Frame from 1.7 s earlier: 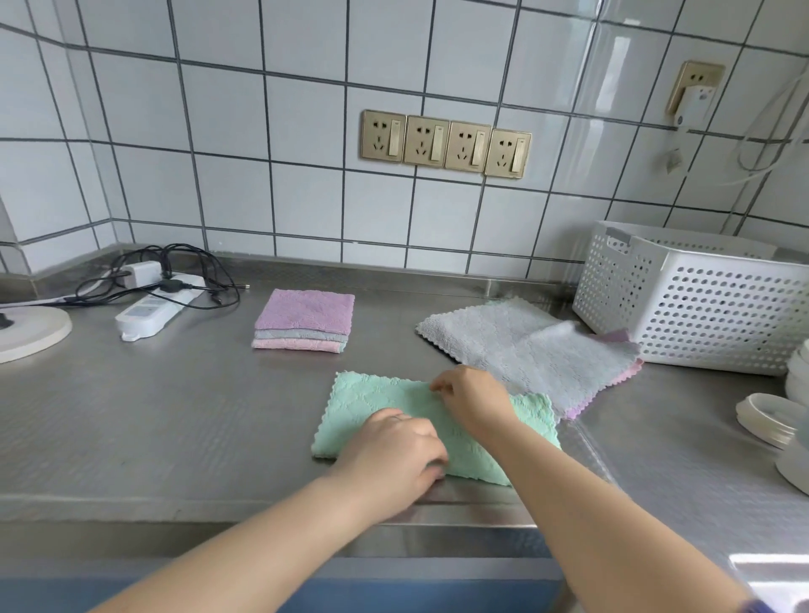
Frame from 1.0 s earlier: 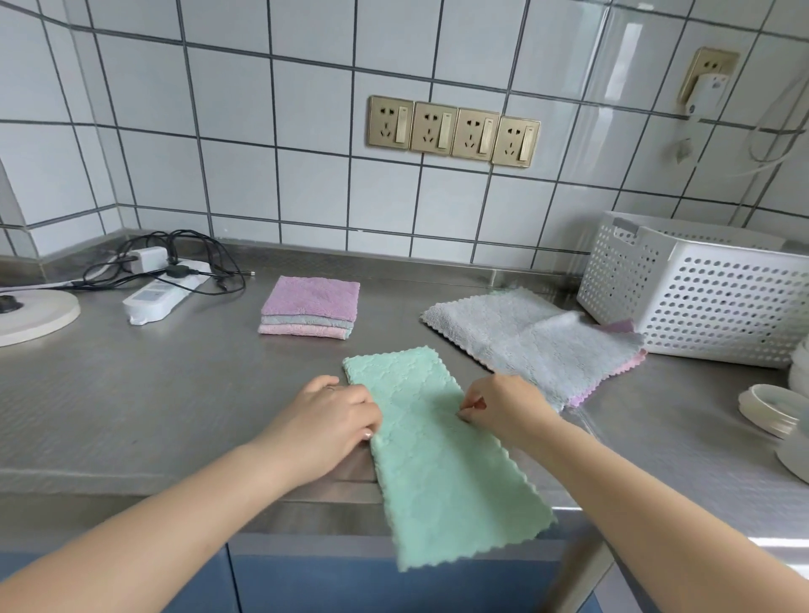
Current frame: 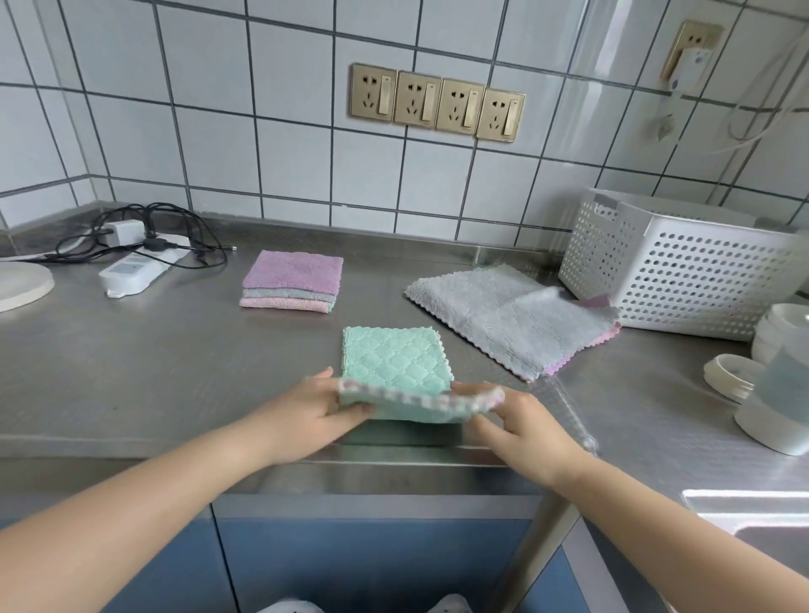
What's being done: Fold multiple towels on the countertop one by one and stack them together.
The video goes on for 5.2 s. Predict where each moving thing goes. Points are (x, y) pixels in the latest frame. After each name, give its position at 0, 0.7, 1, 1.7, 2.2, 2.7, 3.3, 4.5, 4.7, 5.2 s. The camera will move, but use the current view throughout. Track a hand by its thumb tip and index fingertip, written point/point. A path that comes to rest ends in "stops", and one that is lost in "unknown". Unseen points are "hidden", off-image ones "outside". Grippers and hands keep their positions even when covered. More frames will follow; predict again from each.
mint green towel: (399, 386) (401, 360) (398, 361) (388, 368) (387, 363) (382, 359) (320, 269) (298, 269) (299, 267) (303, 262)
left hand: (387, 402)/(382, 419) (376, 353)/(364, 322) (374, 357)/(359, 331) (376, 351)/(378, 328) (376, 350)/(359, 323) (372, 344)/(380, 327) (295, 257)/(299, 236) (289, 251)/(299, 241) (292, 263)/(299, 250) (295, 255)/(297, 239)
right hand: (463, 411)/(441, 417) (439, 337)/(441, 358) (436, 340)/(439, 355) (388, 351)/(385, 332) (387, 350)/(400, 327) (383, 349)/(400, 326) (355, 270)/(353, 260) (300, 249)/(296, 240) (301, 264)/(304, 254) (307, 263)/(321, 247)

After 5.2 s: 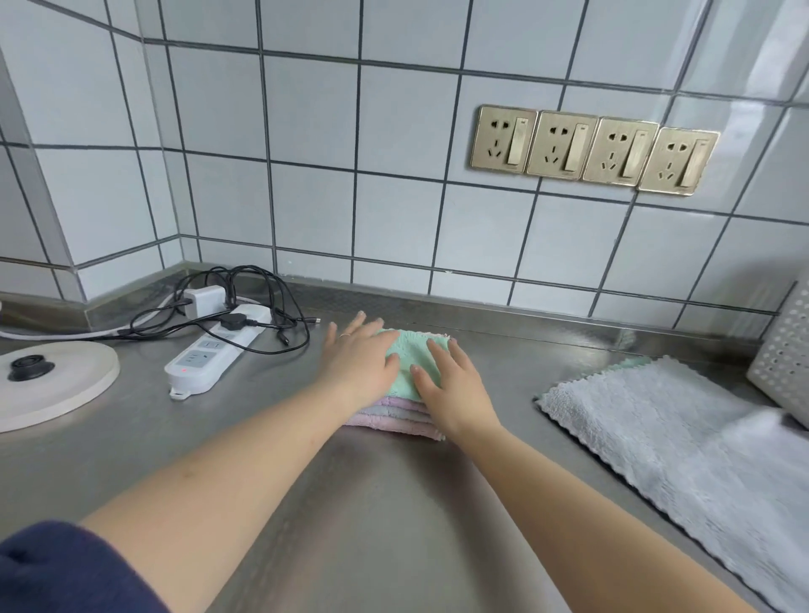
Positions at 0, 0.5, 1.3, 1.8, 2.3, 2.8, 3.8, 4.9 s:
purple and gray towel: (702, 455) (702, 455) (686, 441) (689, 434) (660, 419) (642, 347) (579, 590) (557, 548)
left hand: (398, 350)/(399, 324) (569, 442)/(575, 414) (649, 469)/(651, 472) (644, 446)/(655, 448) (600, 371)/(611, 376) (629, 242)/(639, 242) outside/(548, 606) (513, 498)/(514, 448)
right hand: (415, 364)/(429, 337) (618, 433)/(612, 413) (697, 500)/(727, 513) (682, 492)/(713, 490) outside outside outside (768, 543)/(761, 490)

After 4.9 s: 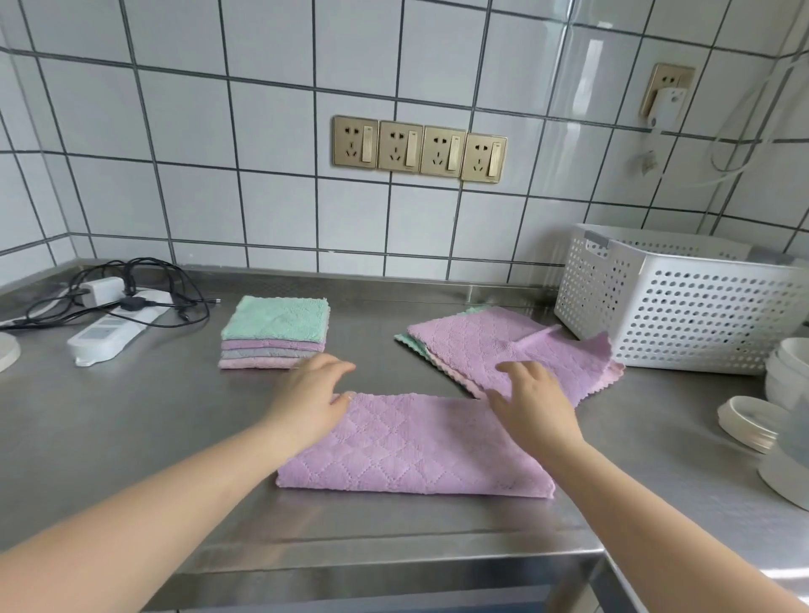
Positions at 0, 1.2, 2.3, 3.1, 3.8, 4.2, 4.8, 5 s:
purple and gray towel: (415, 442) (413, 443) (395, 501) (401, 455) (394, 428) (393, 427) (388, 420) (387, 428)
left hand: (347, 385)/(351, 357) (423, 485)/(421, 479) (320, 497)/(349, 479) (357, 459)/(317, 499) (352, 431)/(348, 401) (357, 428)/(349, 397) (394, 439)/(390, 403) (381, 426)/(380, 393)
right hand: (494, 385)/(499, 360) (428, 418)/(408, 415) (459, 492)/(435, 478) (456, 455)/(475, 489) (438, 408)/(442, 417) (436, 409)/(444, 417) (384, 437)/(375, 396) (394, 429)/(392, 397)

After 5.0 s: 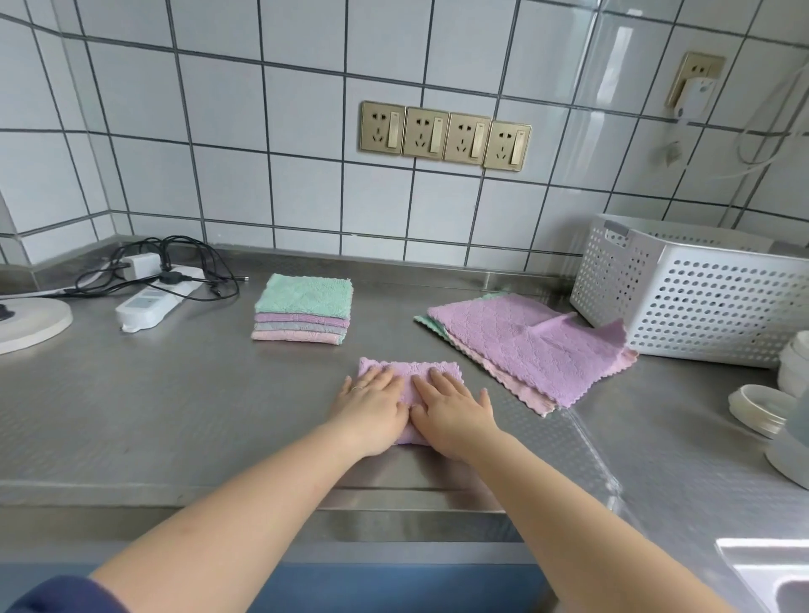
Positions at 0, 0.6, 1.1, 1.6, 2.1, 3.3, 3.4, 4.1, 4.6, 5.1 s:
purple and gray towel: (410, 399) (409, 402) (403, 375) (325, 274) (311, 287) (318, 290) (332, 289) (308, 288) stops
purple and gray towel: (532, 343) (532, 343) (532, 343) (532, 343) (532, 343) (532, 343) (532, 343) (532, 341) (528, 340) (505, 280)
left hand: (404, 396)/(402, 367) (393, 378)/(388, 346) (378, 368)/(387, 334) (295, 269)/(299, 249) (283, 284)/(284, 267) (308, 273)/(305, 245) (326, 275)/(327, 246) (464, 339)/(474, 329) (449, 324)/(467, 325) (441, 232)/(446, 236)
right hand: (417, 399)/(414, 371) (415, 402)/(429, 372) (416, 372)/(434, 342) (346, 267)/(348, 256) (334, 283)/(333, 275) (329, 284)/(331, 271) (346, 287)/(344, 275) (490, 355)/(492, 355) (508, 350)/(501, 353) (554, 255)/(543, 258)

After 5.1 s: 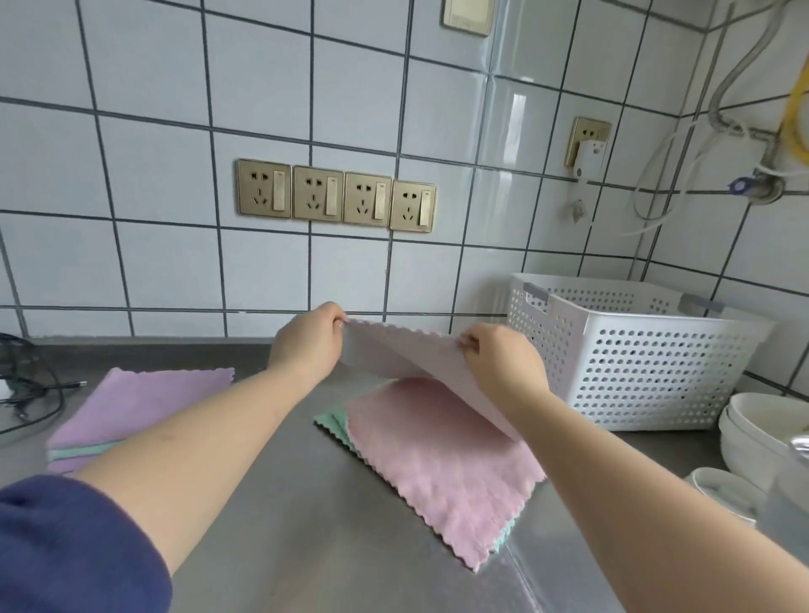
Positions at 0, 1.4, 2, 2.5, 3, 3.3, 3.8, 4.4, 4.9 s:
purple and gray towel: (423, 359) (305, 597) (311, 552) (308, 561) (304, 559) (309, 557) (301, 557) outside outside
left hand: (333, 315)/(342, 317) (106, 600)/(106, 593) (151, 509)/(161, 482) (195, 510)/(210, 484) (256, 584)/(255, 515) (228, 585)/(210, 514) outside outside outside
right hand: (469, 338)/(458, 340) (411, 606)/(408, 589) (392, 504)/(408, 508) (366, 490)/(369, 461) (266, 590)/(298, 517) (333, 566)/(362, 502) (306, 520)/(294, 521) (330, 591)/(343, 585) outside

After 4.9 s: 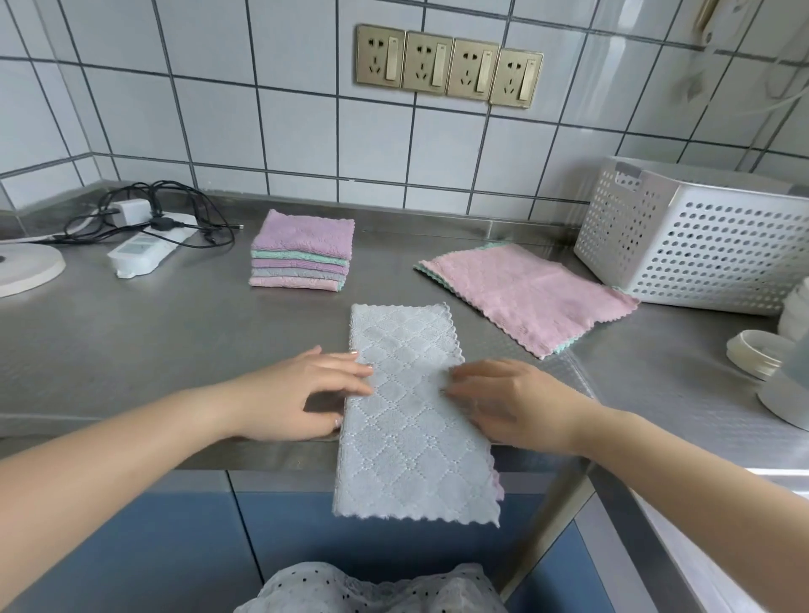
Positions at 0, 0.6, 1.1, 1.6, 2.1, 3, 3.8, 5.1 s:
purple and gray towel: (411, 411) (419, 350) (411, 334) (409, 339) (410, 341) (409, 335) (403, 346) (398, 302)
left hand: (344, 419)/(379, 391) (376, 353)/(342, 381) (377, 314)/(372, 304) (370, 309)/(359, 284) (372, 299)/(371, 302) (369, 292)/(367, 298) (404, 324)/(406, 298) (374, 297)/(384, 260)
right hand: (478, 411)/(443, 389) (464, 361)/(490, 389) (451, 315)/(458, 334) (450, 309)/(460, 298) (448, 316)/(455, 310) (447, 287)/(449, 291) (403, 305)/(393, 296) (415, 301)/(433, 269)

